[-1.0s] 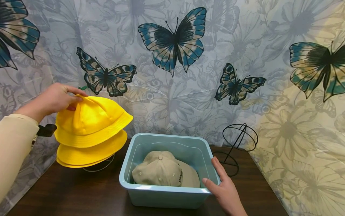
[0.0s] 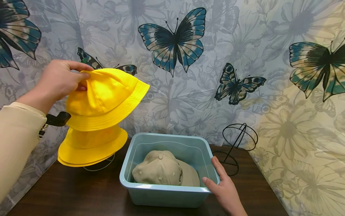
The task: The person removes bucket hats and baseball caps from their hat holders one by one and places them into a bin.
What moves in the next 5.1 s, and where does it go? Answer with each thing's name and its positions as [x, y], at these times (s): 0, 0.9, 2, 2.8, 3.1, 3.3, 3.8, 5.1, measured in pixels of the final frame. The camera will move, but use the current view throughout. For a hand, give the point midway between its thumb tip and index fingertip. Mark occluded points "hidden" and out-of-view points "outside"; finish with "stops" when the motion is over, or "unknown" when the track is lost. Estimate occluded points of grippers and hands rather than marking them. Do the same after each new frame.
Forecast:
yellow bucket hat: [105, 99] [140, 100] [166, 143] [166, 155] [167, 159] [168, 162] [168, 166] [167, 167]
left hand: [93, 72] [126, 73] [153, 118] [159, 135] [163, 140] [165, 142] [170, 149] [172, 151]

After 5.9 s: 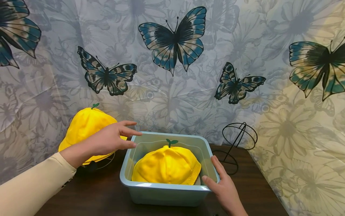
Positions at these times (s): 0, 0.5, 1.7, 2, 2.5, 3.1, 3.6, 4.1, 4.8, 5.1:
yellow bucket hat: [89, 127] [89, 127] [89, 127] [89, 127] [89, 127] [89, 127] [93, 136] [95, 134] [89, 128] [81, 124]
left hand: [143, 141] [118, 126] [93, 116] [95, 117] [96, 118] [97, 119] [97, 118] [94, 113] [80, 105] [72, 101]

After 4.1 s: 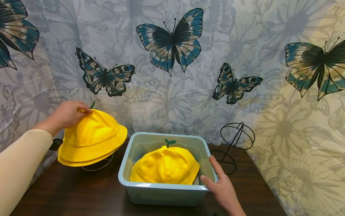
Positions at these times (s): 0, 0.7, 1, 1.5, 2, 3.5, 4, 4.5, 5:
yellow bucket hat: [93, 134] [88, 128] [80, 124] [74, 119] [74, 117] [110, 112] [127, 121] [153, 132] [170, 140]
left hand: [93, 114] [78, 105] [70, 101] [60, 94] [58, 89] [101, 80] [117, 87] [140, 97] [156, 107]

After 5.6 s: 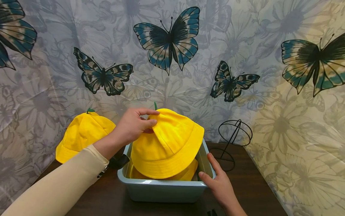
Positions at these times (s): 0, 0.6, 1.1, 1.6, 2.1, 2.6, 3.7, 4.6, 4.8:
yellow bucket hat: [165, 144] [164, 146] [167, 151] [168, 156] [169, 160] [170, 162] [166, 161] stops
left hand: [162, 119] [161, 123] [169, 131] [170, 138] [172, 145] [173, 149] [173, 149] [130, 137] [113, 130]

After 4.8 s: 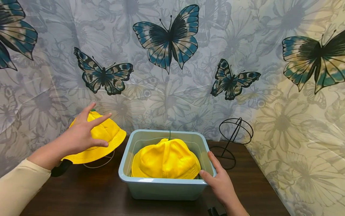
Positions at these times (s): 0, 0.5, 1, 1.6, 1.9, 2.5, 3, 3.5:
yellow bucket hat: [101, 136] [101, 136] [101, 136] [101, 136] [101, 136] [93, 135] [93, 136] [93, 133]
left hand: [114, 129] [91, 121] [90, 116] [94, 120] [95, 121] [94, 120] [94, 120] [89, 114]

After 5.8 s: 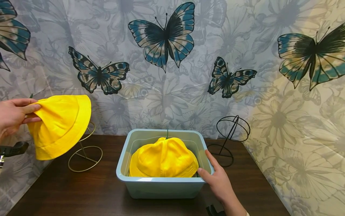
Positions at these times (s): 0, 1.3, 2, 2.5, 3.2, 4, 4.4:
yellow bucket hat: [60, 124] [48, 122] [62, 101] [82, 96] [119, 99] [158, 141] [161, 146]
left hand: [43, 102] [35, 94] [44, 73] [68, 67] [107, 67] [155, 108] [163, 117]

